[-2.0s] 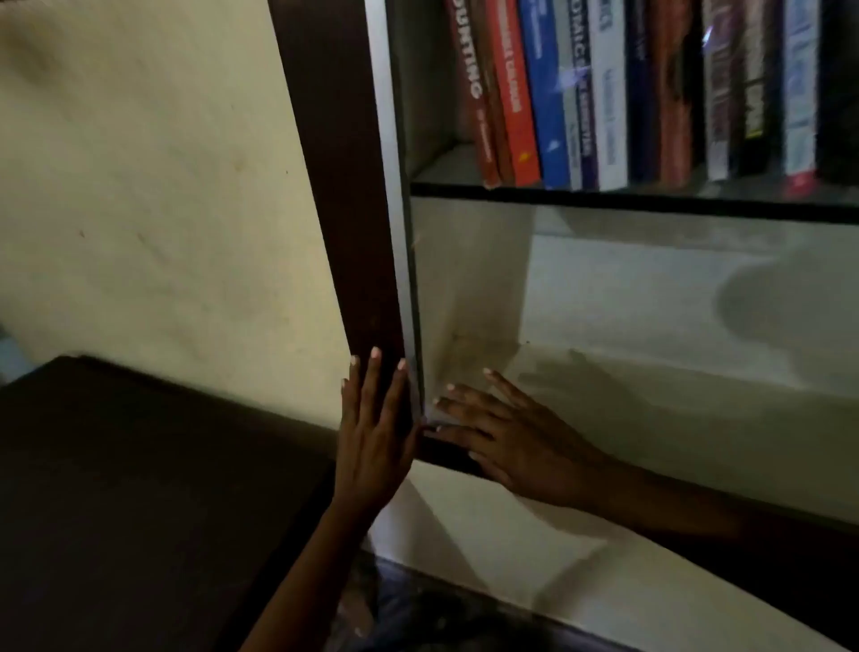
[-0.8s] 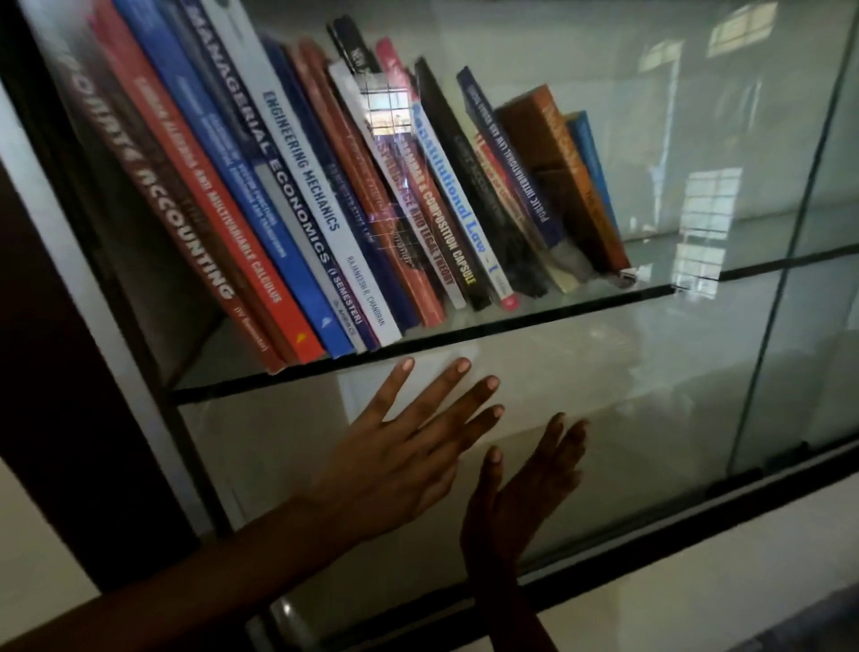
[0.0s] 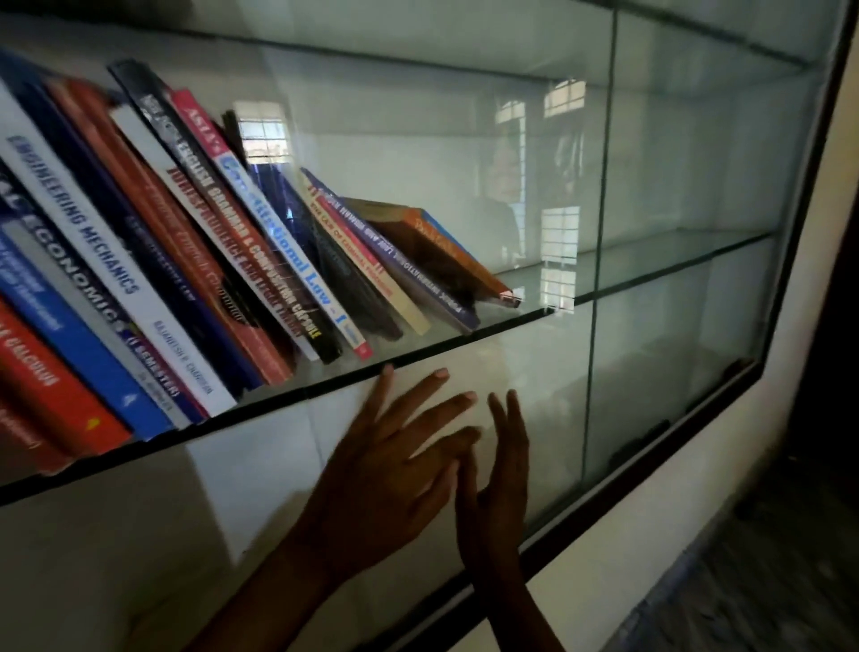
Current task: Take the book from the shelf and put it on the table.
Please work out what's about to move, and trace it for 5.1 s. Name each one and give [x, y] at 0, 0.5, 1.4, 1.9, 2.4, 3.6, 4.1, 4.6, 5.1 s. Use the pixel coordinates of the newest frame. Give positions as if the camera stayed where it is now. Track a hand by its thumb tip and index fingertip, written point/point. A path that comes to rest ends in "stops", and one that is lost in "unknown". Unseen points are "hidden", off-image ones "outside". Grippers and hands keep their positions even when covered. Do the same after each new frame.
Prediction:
sliding glass door: [450, 229] [476, 218] [569, 181] [623, 178] [642, 103] stops
orange book, The Alchemist: [436, 253] [436, 253] [436, 253] [436, 253] [436, 253] [450, 252] [455, 231] [514, 192] hidden
blue Robin Sharma book: [443, 231] [443, 231] [443, 231] [443, 231] [443, 231] [445, 197] [473, 202] [527, 157] hidden
left hand: [452, 440]/[468, 410] [276, 468]/[272, 395] [412, 412]/[420, 340] [418, 406]/[416, 338] [427, 394]/[415, 319] [409, 243]/[405, 226] [423, 213]/[400, 226] [366, 185]/[325, 161] unknown
right hand: [469, 439]/[497, 392] [311, 458]/[373, 382] [445, 403]/[493, 338] [514, 369]/[559, 312] [493, 249]/[484, 223] [422, 211]/[422, 210] [443, 224]/[429, 183] [485, 183]/[464, 153] unknown

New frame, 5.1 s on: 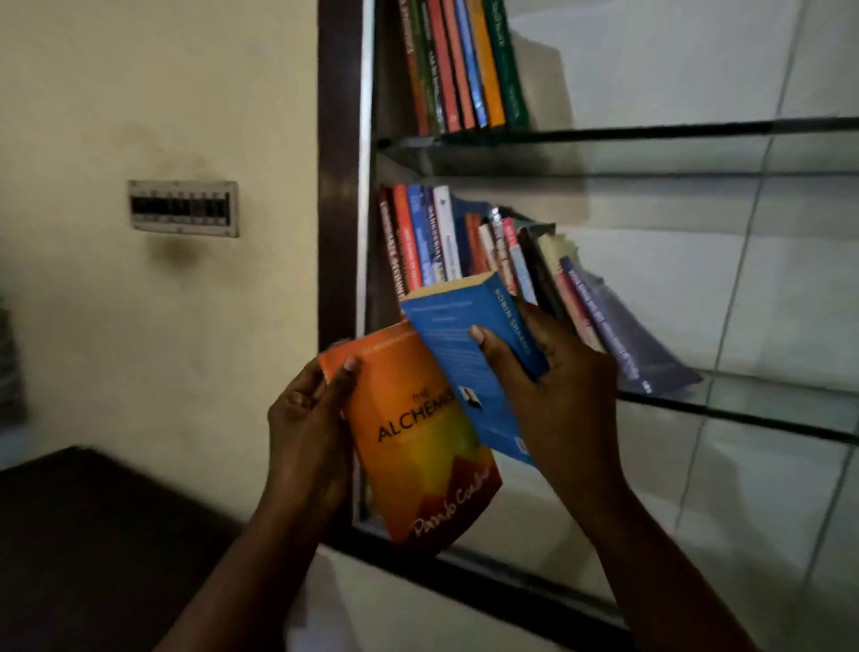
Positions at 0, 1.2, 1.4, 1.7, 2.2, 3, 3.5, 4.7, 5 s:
orange book, The Alchemist: [413, 433] [145, 590] [165, 598] [183, 592] stops
blue Robin Sharma book: [476, 363] [179, 624] [175, 615] [128, 620] [132, 597] [137, 585] [171, 552] [179, 564] [179, 564]
left hand: [339, 371]/[342, 352] [139, 521]/[150, 526] [162, 534]/[172, 538] [85, 620]/[110, 588] outside/[67, 621] outside/[68, 634] outside/[62, 648] [351, 478]/[366, 440] [458, 362]/[463, 324]
right hand: [457, 337]/[470, 293] [178, 585]/[207, 566] [175, 585]/[210, 567] [138, 592]/[178, 569] [90, 595]/[126, 562] outside/[107, 606] [102, 604]/[146, 573] [440, 562]/[424, 526] [517, 357]/[527, 334]

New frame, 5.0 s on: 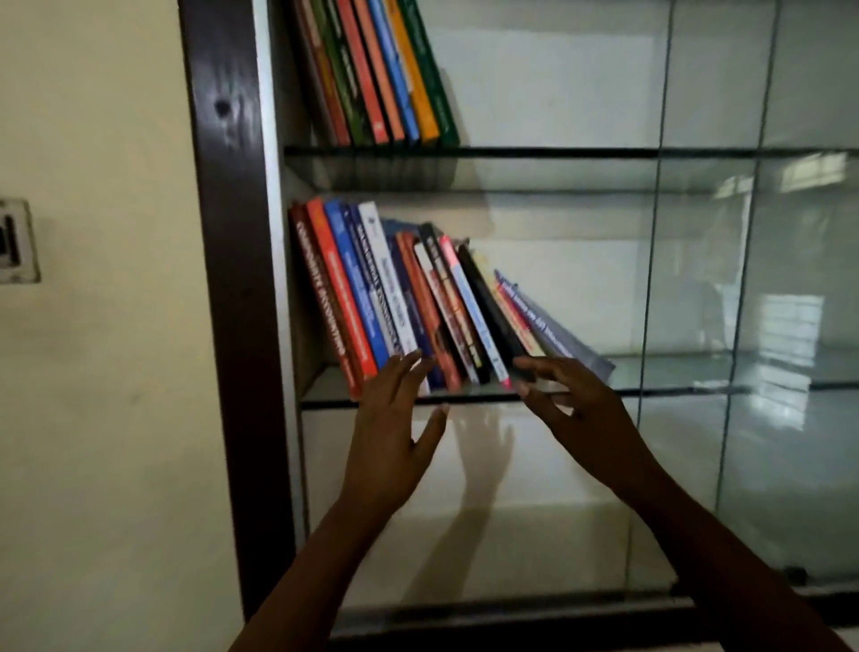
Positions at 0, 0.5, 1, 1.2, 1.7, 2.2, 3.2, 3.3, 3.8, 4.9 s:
cream and red Law of Criminal Procedure book: [513, 319] [513, 319] [537, 317] [555, 316] [542, 324] [470, 422] hidden hidden outside outside
purple Public International Law book: [553, 329] [549, 319] [570, 296] [571, 296] [582, 304] [562, 369] hidden hidden outside outside
left hand: [448, 397]/[437, 353] [525, 312]/[525, 273] [506, 324]/[514, 297] [537, 328]/[519, 299] [529, 339]/[509, 312] [442, 465]/[406, 428] unknown
right hand: [516, 378]/[515, 352] [547, 328]/[546, 306] [586, 322]/[577, 294] [587, 327]/[582, 295] [609, 334]/[581, 307] [595, 416]/[564, 368] unknown

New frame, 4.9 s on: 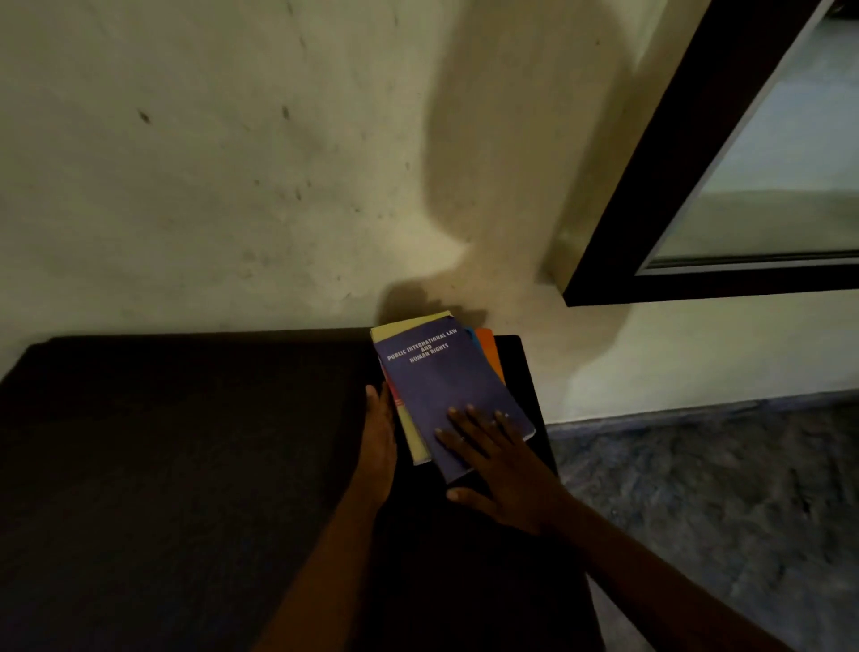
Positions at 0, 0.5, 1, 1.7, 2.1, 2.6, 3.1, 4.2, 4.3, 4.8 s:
purple Public International Law book: [450, 390] [449, 377] [480, 386] stops
left hand: [362, 386]/[390, 393] [365, 374]/[406, 377] [559, 457]/[528, 420] outside outside outside outside outside outside outside
right hand: [447, 481]/[441, 424] [417, 449]/[424, 417] [699, 493]/[677, 453] outside outside outside outside outside outside outside

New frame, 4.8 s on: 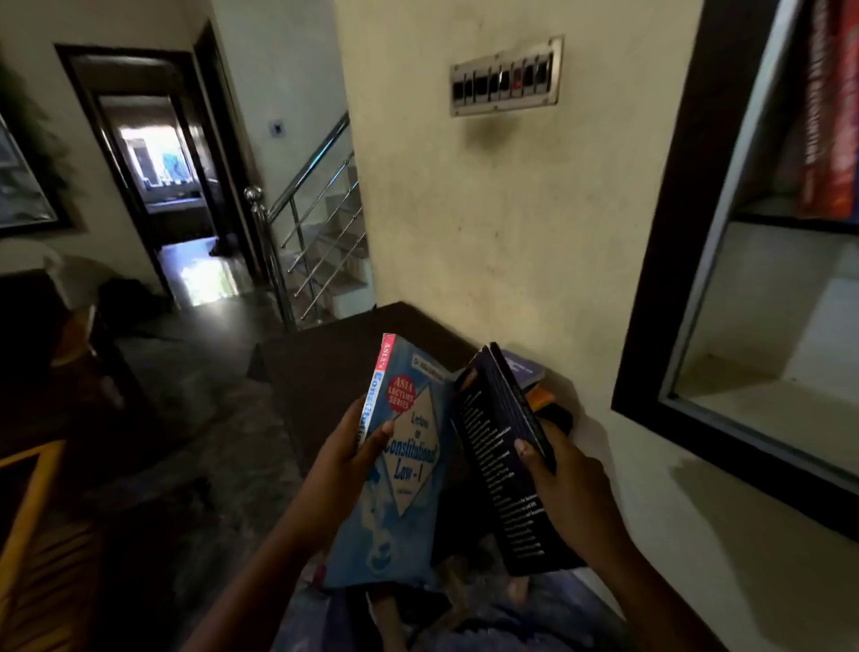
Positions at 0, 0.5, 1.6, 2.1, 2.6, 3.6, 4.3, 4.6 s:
light blue Constitutional Law book: [396, 464] [419, 387] [417, 311] [417, 311] [417, 311] hidden hidden hidden
black textbook with picture on cover: [510, 457] [506, 420] [496, 377] [489, 373] [490, 362] stops
left hand: [392, 426]/[394, 396] [411, 351]/[416, 353] [448, 329]/[470, 356] [445, 330]/[472, 358] [432, 343]/[445, 338] outside outside outside
right hand: [517, 438]/[520, 406] [502, 395]/[518, 382] [452, 366]/[469, 368] [441, 369]/[463, 367] [460, 361]/[468, 353] outside outside outside

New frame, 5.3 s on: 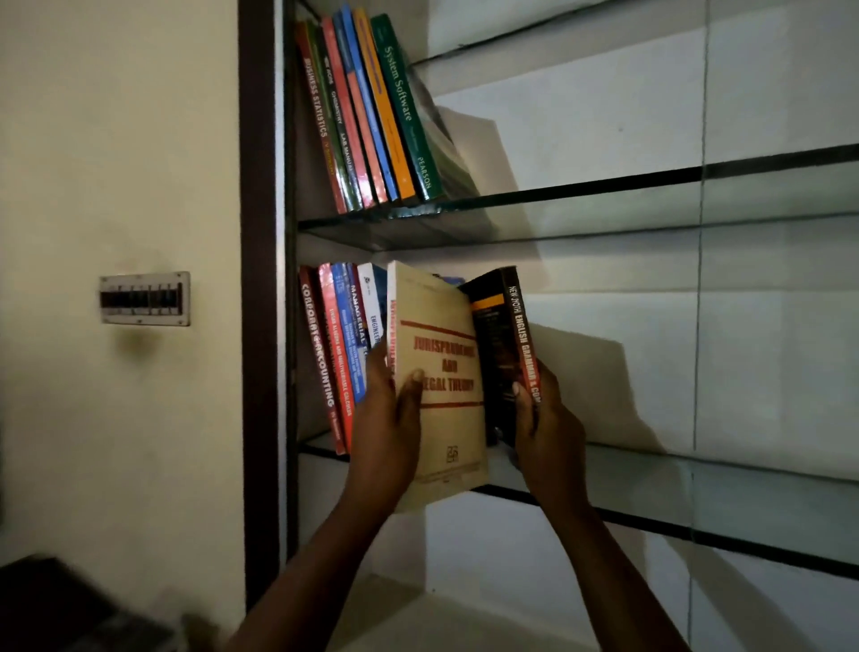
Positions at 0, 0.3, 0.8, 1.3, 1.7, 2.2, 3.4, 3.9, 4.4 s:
cream Jurisprudence and Legal Theory book: [436, 383] [326, 435] outside outside outside outside outside outside hidden
black English Grammar book: [505, 356] [418, 383] [123, 623] outside outside outside outside outside hidden
worn reddish-orange book: [444, 365] [444, 365] [444, 365] [444, 365] [444, 365] [444, 365] [444, 365] [444, 365] [467, 372]
left hand: [410, 378]/[390, 332] [299, 418]/[287, 357] outside outside outside/[50, 645] outside [7, 608]/[56, 569] [352, 435]/[358, 385] [407, 399]/[398, 349]
right hand: [504, 389]/[520, 360] [445, 428]/[463, 379] outside/[131, 598] outside/[111, 649] outside/[120, 619] outside [89, 614]/[84, 580] [400, 386]/[406, 349] [444, 372]/[457, 331]

